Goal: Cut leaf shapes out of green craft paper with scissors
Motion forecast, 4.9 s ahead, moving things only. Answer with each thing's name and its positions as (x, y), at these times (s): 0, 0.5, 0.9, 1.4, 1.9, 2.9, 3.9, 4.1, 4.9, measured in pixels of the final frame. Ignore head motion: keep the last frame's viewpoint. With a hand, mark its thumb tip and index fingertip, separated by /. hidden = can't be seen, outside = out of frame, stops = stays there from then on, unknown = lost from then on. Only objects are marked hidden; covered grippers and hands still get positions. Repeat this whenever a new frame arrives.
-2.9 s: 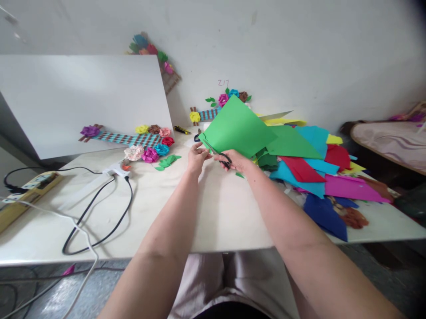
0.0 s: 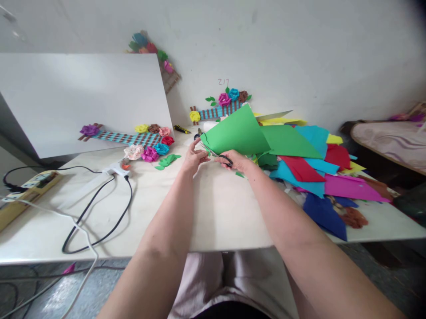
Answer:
green craft paper sheet: (238, 134) (238, 135) (237, 135) (234, 135) (227, 167) stops
black-handled scissors: (219, 156) (219, 156) (218, 156) (217, 156) (218, 154) (209, 164) hidden hidden hidden
left hand: (209, 153)/(200, 139) (208, 154)/(201, 139) (208, 154)/(200, 140) (207, 155)/(199, 141) (208, 153)/(203, 147) (201, 147)/(196, 144) (210, 150)/(206, 143) stops
right hand: (215, 161)/(220, 163) (215, 162)/(220, 164) (216, 161)/(220, 164) (211, 162)/(220, 164) (214, 159)/(217, 161) (208, 164)/(210, 168) (212, 154)/(211, 155) stops

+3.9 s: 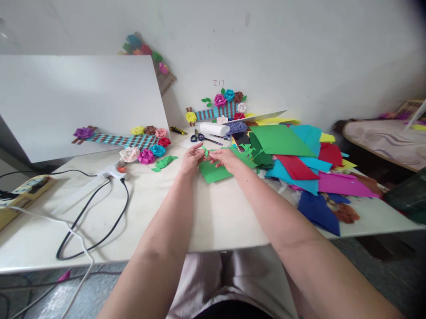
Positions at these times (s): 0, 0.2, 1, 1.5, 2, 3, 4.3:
left hand: (206, 151)/(202, 144) (207, 151)/(203, 144) (208, 151)/(204, 144) (211, 154)/(205, 149) (208, 154)/(206, 152) (209, 148)/(204, 154) (202, 142)/(203, 149)

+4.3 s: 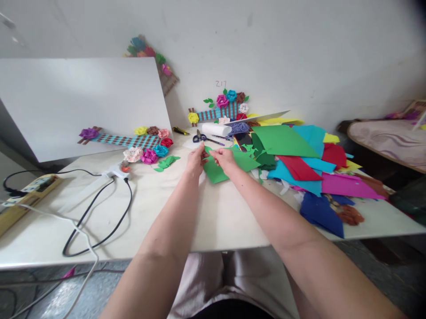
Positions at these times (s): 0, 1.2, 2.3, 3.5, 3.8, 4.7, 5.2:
green craft paper sheet: (227, 165) (226, 164) (212, 150) (200, 146) (209, 135) (210, 131) (201, 122)
left hand: (205, 142)/(205, 149) (193, 151)/(191, 154) (191, 151)/(185, 147) unknown
right hand: (208, 151)/(213, 156) (207, 160)/(209, 157) (200, 172)/(199, 152) (219, 152)/(210, 143) (227, 138)/(223, 138) (244, 135)/(233, 139) (225, 156)/(220, 145)

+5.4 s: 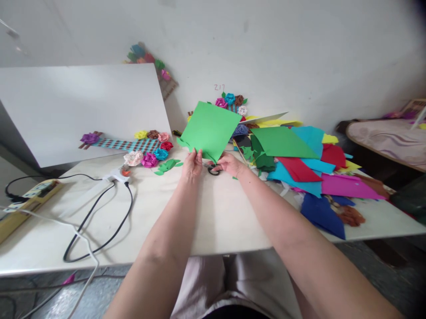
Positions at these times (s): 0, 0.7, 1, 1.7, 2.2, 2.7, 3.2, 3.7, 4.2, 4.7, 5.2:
green craft paper sheet: (210, 131) (217, 145) (212, 144) (217, 144) (214, 142) (210, 147) (210, 146) (210, 148) (213, 148) stops
left hand: (194, 151)/(192, 150) (202, 149)/(200, 155) (183, 149)/(186, 151) (200, 148)/(202, 151) (200, 151)/(197, 153) (196, 151)/(193, 154) (195, 151)/(190, 154) (194, 152)/(190, 155) (197, 153)/(194, 154) (199, 149)/(197, 154) (199, 149)/(198, 155)
right hand: (217, 162)/(212, 154) (214, 152)/(215, 152) (220, 152)/(221, 151) (218, 150)/(220, 154) (212, 157)/(213, 160) (216, 170)/(212, 168) (219, 171)/(217, 171) (214, 170)/(220, 171) (208, 156)/(209, 168) (204, 157)/(204, 165) (203, 158)/(204, 166)

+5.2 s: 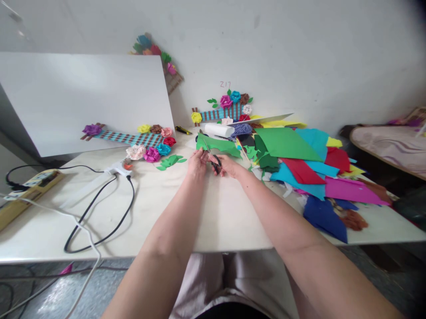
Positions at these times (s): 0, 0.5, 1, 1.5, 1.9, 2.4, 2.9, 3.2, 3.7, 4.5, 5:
right hand: (207, 155)/(207, 163) (206, 155)/(208, 163) (206, 157)/(210, 164) (206, 158)/(209, 165) (206, 159)/(210, 165) (207, 160)/(207, 164) (207, 160)/(208, 165) (207, 161)/(208, 165) (207, 162)/(209, 166) (206, 163)/(213, 166) (201, 162)/(206, 166)

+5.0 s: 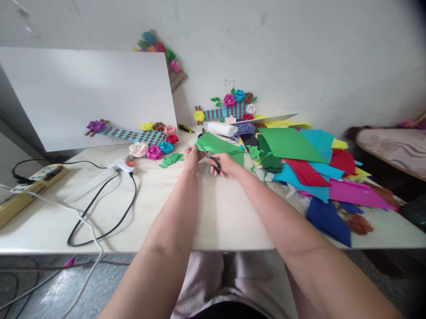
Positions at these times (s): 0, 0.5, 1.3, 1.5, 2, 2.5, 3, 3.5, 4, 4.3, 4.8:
black-handled scissors: (212, 159) (210, 160) (216, 159) (218, 157) (216, 156) (221, 155) (225, 155) (225, 155) (225, 155) (226, 155) (229, 155)
left hand: (197, 142)/(197, 147) (196, 143)/(194, 148) (199, 143)/(196, 147) (201, 140)/(199, 146) (204, 139)/(202, 147) (207, 141)/(203, 148) (210, 141)/(206, 148) (209, 142)/(205, 148) (209, 142)/(205, 147) (209, 143)/(207, 147) (210, 146)/(208, 149)
right hand: (204, 161)/(208, 165) (202, 162)/(205, 155) (207, 159)/(210, 150) (211, 156)/(210, 150) (208, 155)/(210, 147) (213, 155)/(219, 160) (218, 155)/(219, 160) (218, 157)/(220, 160) (216, 158)/(220, 160) (216, 158)/(224, 161) (221, 157)/(223, 161)

